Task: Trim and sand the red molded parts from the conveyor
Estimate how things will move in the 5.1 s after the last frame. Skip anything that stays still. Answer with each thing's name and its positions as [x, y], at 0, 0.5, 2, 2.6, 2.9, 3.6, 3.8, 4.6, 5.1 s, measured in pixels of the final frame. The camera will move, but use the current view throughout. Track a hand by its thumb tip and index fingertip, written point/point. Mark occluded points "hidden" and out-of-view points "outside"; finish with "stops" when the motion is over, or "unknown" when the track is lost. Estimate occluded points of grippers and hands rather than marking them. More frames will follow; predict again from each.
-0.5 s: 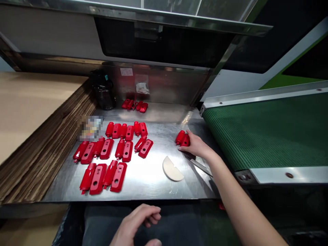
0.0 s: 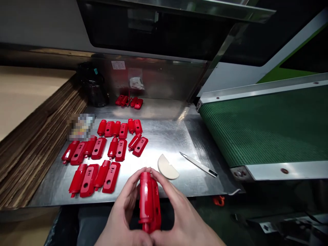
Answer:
red molded plastic part: [149, 201] [144, 207] [148, 234] [147, 240] [146, 240] [144, 221] [145, 215] [149, 214] [125, 193]
silver utility knife: [198, 165] [195, 163] [170, 208] [169, 216] [169, 216] [185, 195] [194, 169] [194, 172] [194, 172]
beige half-round sanding pad: [167, 168] [167, 168] [167, 168] [167, 168] [167, 168] [167, 168] [167, 168] [164, 167] [156, 202]
left hand: outside/[142, 171] [151, 233]/[133, 177] outside/[145, 200] outside/[145, 204] outside/[146, 202] [140, 233]/[145, 193] [143, 227]/[146, 189] [154, 234]/[143, 187] [131, 211]/[112, 172]
right hand: [146, 243]/[148, 171] [186, 159]/[189, 159] [158, 212]/[162, 224] [155, 220]/[166, 235] [155, 219]/[166, 234] [174, 175]/[175, 191] [183, 163]/[181, 163] [165, 172]/[168, 166] [153, 204]/[153, 196]

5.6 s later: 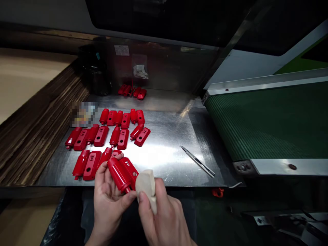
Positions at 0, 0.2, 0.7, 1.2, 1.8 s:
red molded plastic part: [124, 174] [126, 173] [125, 171] [120, 173] [145, 188]
beige half-round sanding pad: [146, 189] [148, 184] [147, 187] [173, 142] [166, 128]
left hand: [135, 185]/[109, 161] [134, 184]/[112, 159] [133, 183]/[112, 158] [112, 179]/[114, 156] [150, 205]/[137, 166]
right hand: [148, 185]/[145, 184] [148, 183]/[146, 184] [148, 184]/[146, 184] [171, 143]/[174, 149] [158, 172]/[158, 173]

